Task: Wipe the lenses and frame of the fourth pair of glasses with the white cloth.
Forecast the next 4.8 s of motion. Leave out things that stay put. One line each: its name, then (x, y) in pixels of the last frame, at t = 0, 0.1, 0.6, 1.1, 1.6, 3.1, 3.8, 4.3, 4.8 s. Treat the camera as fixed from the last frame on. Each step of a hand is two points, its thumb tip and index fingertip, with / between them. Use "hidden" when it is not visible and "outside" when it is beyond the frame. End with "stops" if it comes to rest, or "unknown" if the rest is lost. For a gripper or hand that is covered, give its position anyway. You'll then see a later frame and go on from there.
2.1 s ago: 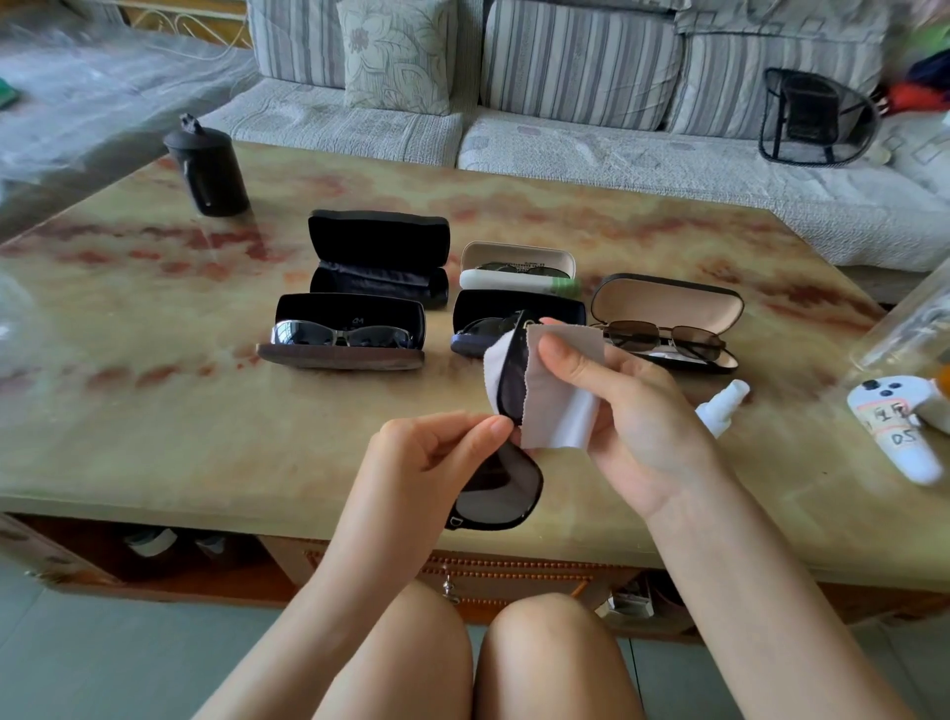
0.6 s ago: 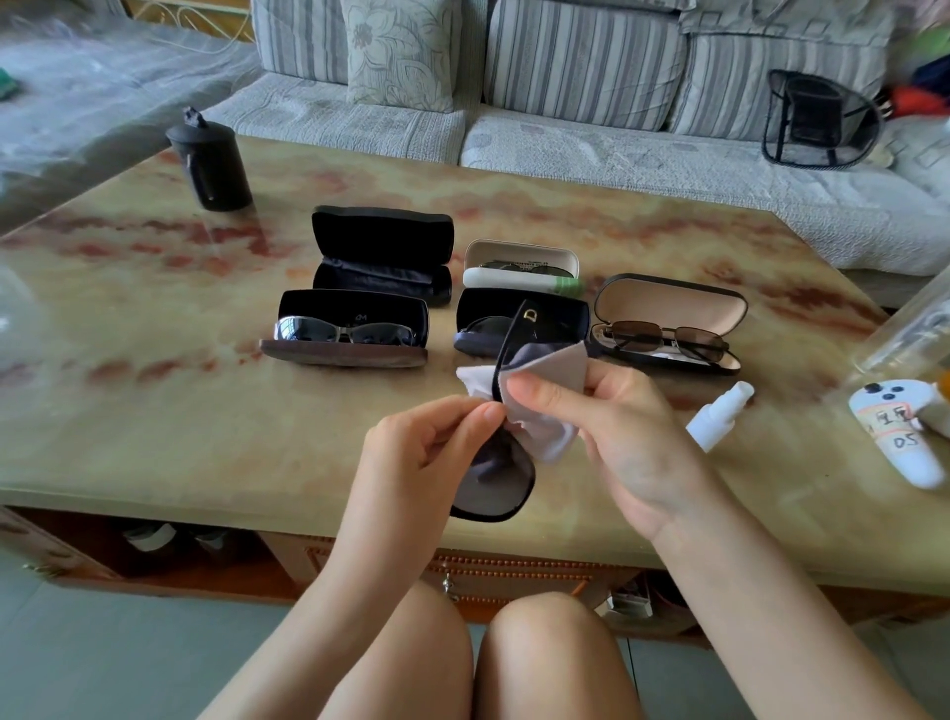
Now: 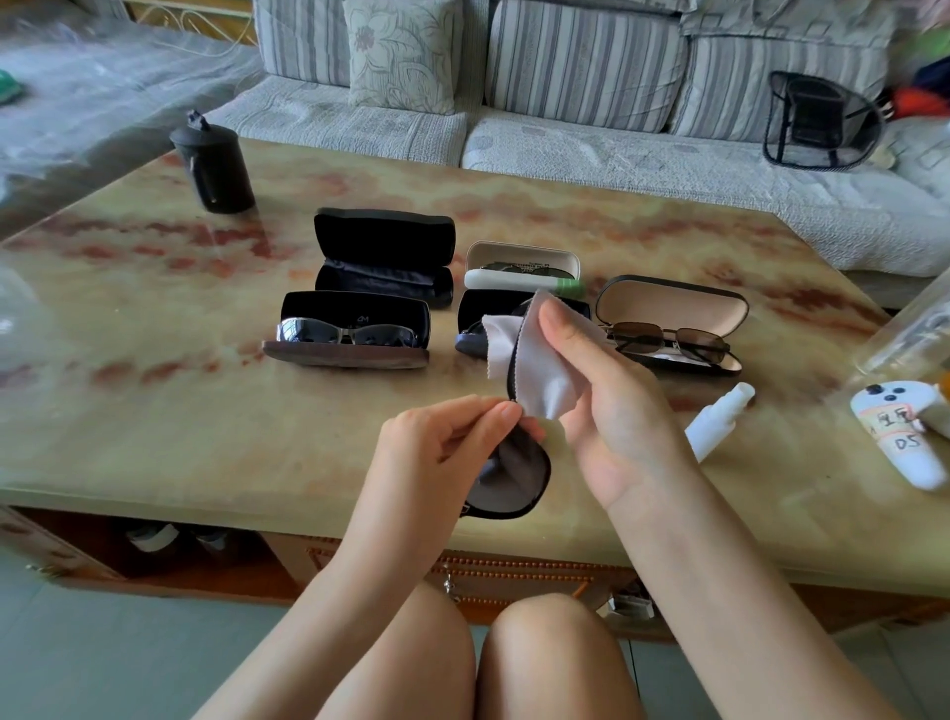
black sunglasses with gold logos: (515, 413) (510, 411) (508, 402) (514, 400) (524, 396) (504, 364) (521, 380) (524, 379) (514, 378)
white cleaning cloth: (540, 362) (537, 363) (552, 414) (597, 406) (599, 360) (654, 326) (564, 389) (571, 396) (608, 383)
left hand: (507, 406)/(539, 440) (505, 405)/(537, 434) (495, 402)/(519, 413) (496, 394)/(526, 426) (504, 385)/(531, 419) (493, 438)/(487, 343) (500, 450)/(510, 353) (498, 443)/(511, 351) (481, 444)/(492, 340)
right hand: (540, 312)/(519, 314) (536, 319)/(519, 315) (521, 415)/(526, 371) (563, 391)/(559, 380) (573, 305)/(563, 359) (649, 292)/(618, 305) (538, 391)/(526, 396) (536, 380)/(549, 397) (593, 380)/(589, 394)

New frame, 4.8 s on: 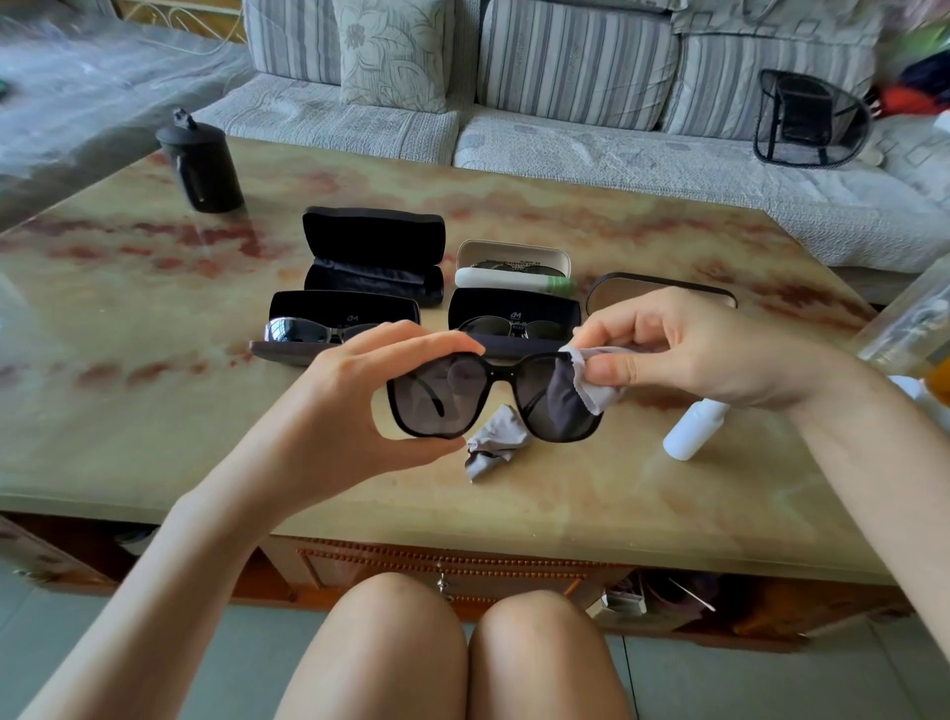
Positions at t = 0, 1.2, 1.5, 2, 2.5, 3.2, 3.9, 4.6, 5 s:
black sunglasses with gold logos: (502, 376) (489, 372) (508, 388) (502, 381) (500, 373) (477, 358) (482, 349) (499, 361) (499, 373)
white cleaning cloth: (595, 380) (586, 366) (583, 391) (524, 357) (574, 349) (601, 376) (545, 385) (547, 366) (537, 351)
left hand: (469, 442)/(479, 339) (461, 447)/(472, 339) (472, 454)/(487, 359) (479, 445)/(490, 347) (479, 451)/(482, 339) (463, 437)/(457, 333) (485, 418)/(459, 328) (531, 443)/(492, 363) (487, 367)/(525, 378)
right hand: (580, 377)/(576, 391) (582, 369)/(545, 363) (555, 427)/(554, 393) (499, 341)/(578, 377) (572, 349)/(551, 363) (609, 334)/(561, 388) (563, 361)/(536, 368) (545, 350)/(521, 347) (532, 339)/(514, 342)

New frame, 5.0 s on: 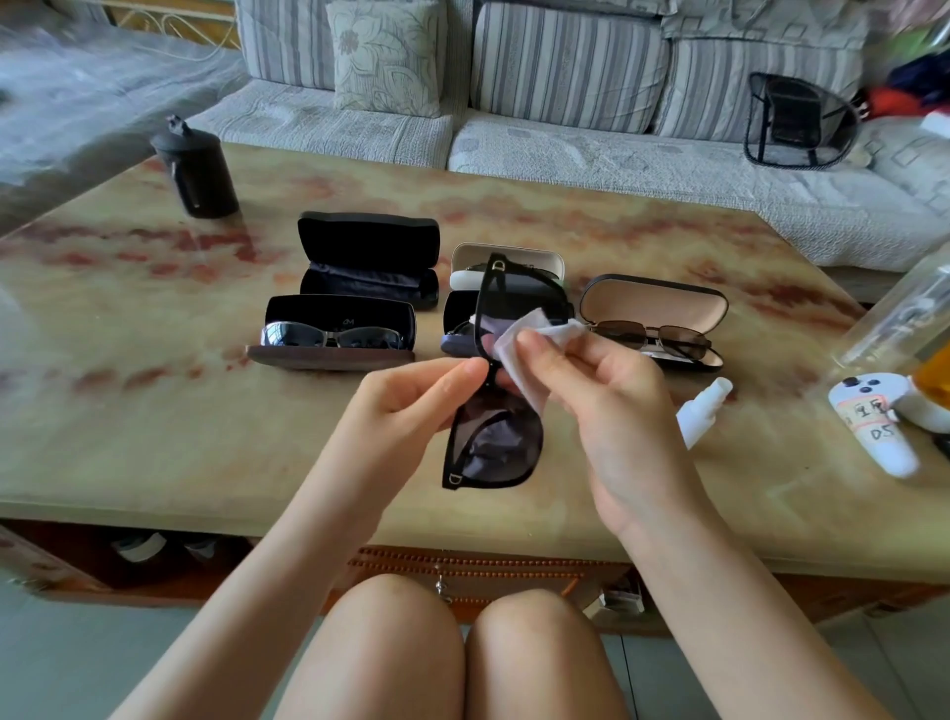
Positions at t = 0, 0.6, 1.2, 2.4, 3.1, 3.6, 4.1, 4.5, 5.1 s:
black sunglasses with gold logos: (493, 374) (490, 391) (468, 359) (472, 360) (475, 370) (474, 370) (464, 364) (451, 364) (470, 373)
white cleaning cloth: (530, 352) (541, 333) (547, 395) (502, 368) (501, 376) (496, 428) (486, 424) (534, 409) (567, 441)
left hand: (481, 368)/(518, 378) (482, 380)/(519, 399) (456, 350)/(496, 366) (456, 353)/(499, 363) (460, 368)/(497, 375) (459, 364)/(503, 372) (447, 359)/(486, 370) (436, 359)/(480, 368) (460, 371)/(504, 385)
right hand: (525, 340)/(507, 343) (544, 277)/(519, 334) (529, 356)/(523, 343) (518, 383)/(500, 385) (511, 381)/(504, 381) (525, 370)/(511, 372) (505, 419)/(497, 406) (530, 396)/(536, 392) (509, 412)/(505, 420)

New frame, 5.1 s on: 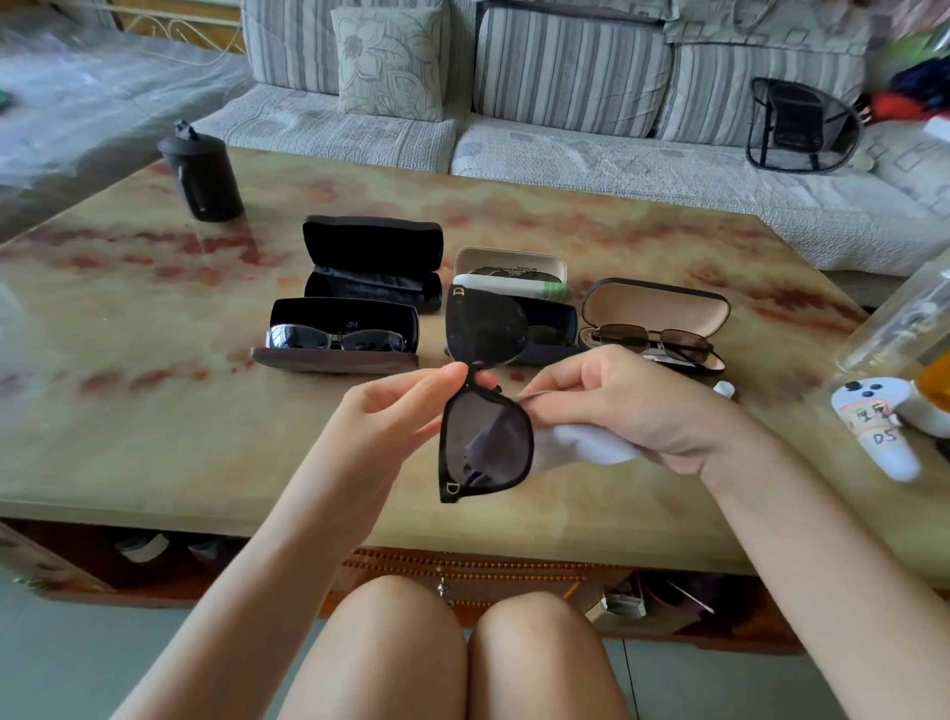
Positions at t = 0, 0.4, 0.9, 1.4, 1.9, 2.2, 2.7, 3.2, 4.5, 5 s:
black sunglasses with gold logos: (473, 376) (477, 384) (475, 386) (487, 388) (503, 378) (503, 376) (497, 374) (516, 385) (502, 379) (478, 368)
white cleaning cloth: (570, 444) (567, 439) (559, 438) (512, 451) (530, 441) (527, 417) (530, 413) (522, 446) (528, 431) (532, 448)
left hand: (464, 374)/(507, 388) (466, 382)/(501, 393) (464, 386)/(494, 392) (478, 393)/(505, 394) (497, 398)/(516, 394) (491, 393)/(523, 397) (491, 410)/(527, 400) (503, 400)/(537, 388) (495, 389)/(526, 378) (463, 369)/(505, 364)
right hand: (512, 415)/(508, 423) (506, 393)/(505, 405) (522, 375)/(514, 393) (487, 432)/(531, 366) (495, 426)/(488, 409) (518, 375)/(501, 409) (510, 380)/(500, 411) (495, 423)/(485, 411) (507, 410)/(491, 392) (499, 466)/(493, 431)

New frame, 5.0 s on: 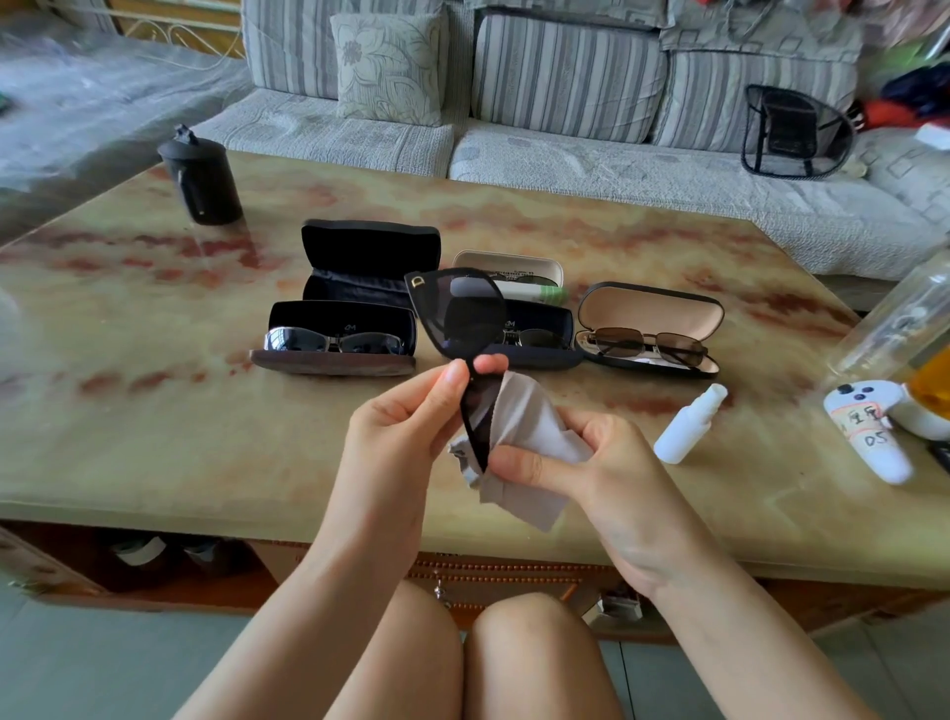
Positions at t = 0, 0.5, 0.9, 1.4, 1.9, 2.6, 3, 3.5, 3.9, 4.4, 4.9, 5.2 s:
black sunglasses with gold logos: (473, 370) (496, 378) (482, 364) (466, 360) (484, 381) (496, 402) (503, 414) (498, 402) (504, 411) (502, 408) (492, 403) (490, 400)
white cleaning cloth: (527, 448) (518, 432) (546, 409) (543, 447) (567, 388) (564, 366) (535, 356) (572, 355) (555, 349) (547, 304) (554, 358) (561, 358)
left hand: (459, 371)/(501, 366) (487, 386)/(515, 376) (466, 369)/(504, 359) (456, 366)/(496, 359) (469, 383)/(510, 384) (485, 398)/(515, 405) (494, 407)/(531, 418) (486, 396)/(523, 414) (493, 406)/(532, 422) (490, 402)/(525, 418) (480, 396)/(511, 403) (474, 392)/(514, 414)
right hand: (495, 466)/(489, 432) (497, 402)/(489, 390) (542, 366)/(496, 384) (495, 456)/(499, 443) (594, 361)/(560, 421) (542, 340)/(522, 382) (496, 367)/(517, 344) (541, 336)/(537, 390) (520, 355)/(520, 344) (516, 280)/(524, 337) (515, 372)/(524, 359) (529, 355)/(530, 361)

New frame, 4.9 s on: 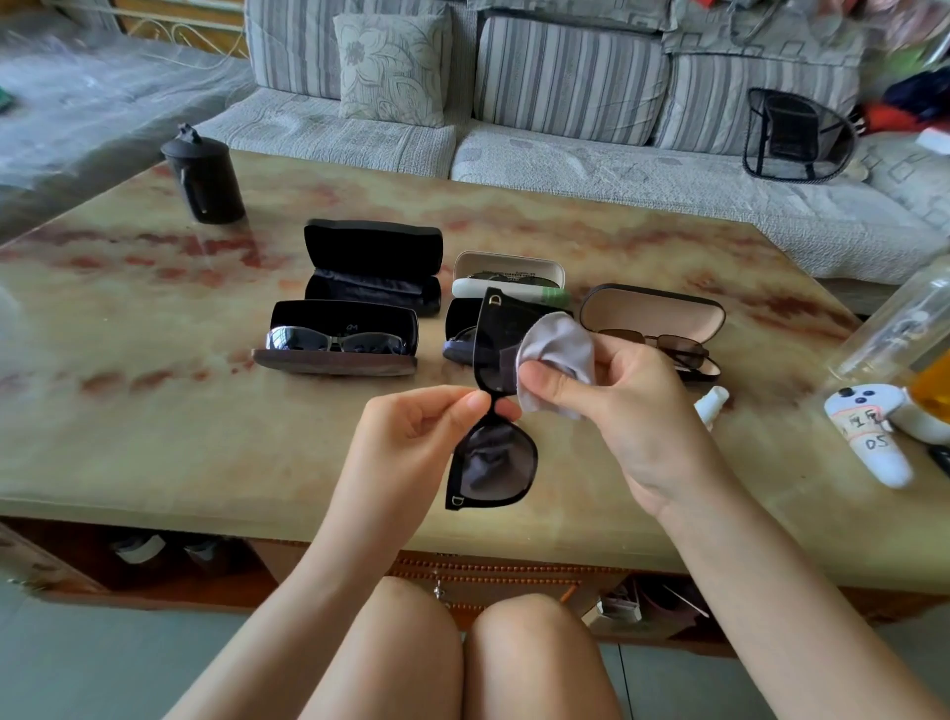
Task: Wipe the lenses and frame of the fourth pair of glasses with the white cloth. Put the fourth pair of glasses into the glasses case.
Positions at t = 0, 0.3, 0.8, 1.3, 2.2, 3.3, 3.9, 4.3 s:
black sunglasses with gold logos: (494, 404) (492, 401) (475, 373) (479, 371) (509, 323) (423, 341) (376, 251) (375, 270)
white cleaning cloth: (557, 359) (563, 360) (549, 436) stops
left hand: (483, 397)/(514, 404) (476, 393)/(516, 415) (459, 355)/(490, 393) (476, 357)/(488, 392) (393, 304)/(412, 293) (328, 312)/(375, 316) (306, 223)/(319, 232) (317, 244)/(324, 251)
right hand: (518, 373)/(527, 360) (532, 356)/(532, 362) (549, 397)/(555, 383) (566, 281)/(535, 273) (616, 299)/(583, 299) (519, 328)/(490, 324) (446, 244)/(435, 245) (439, 254)/(428, 258)

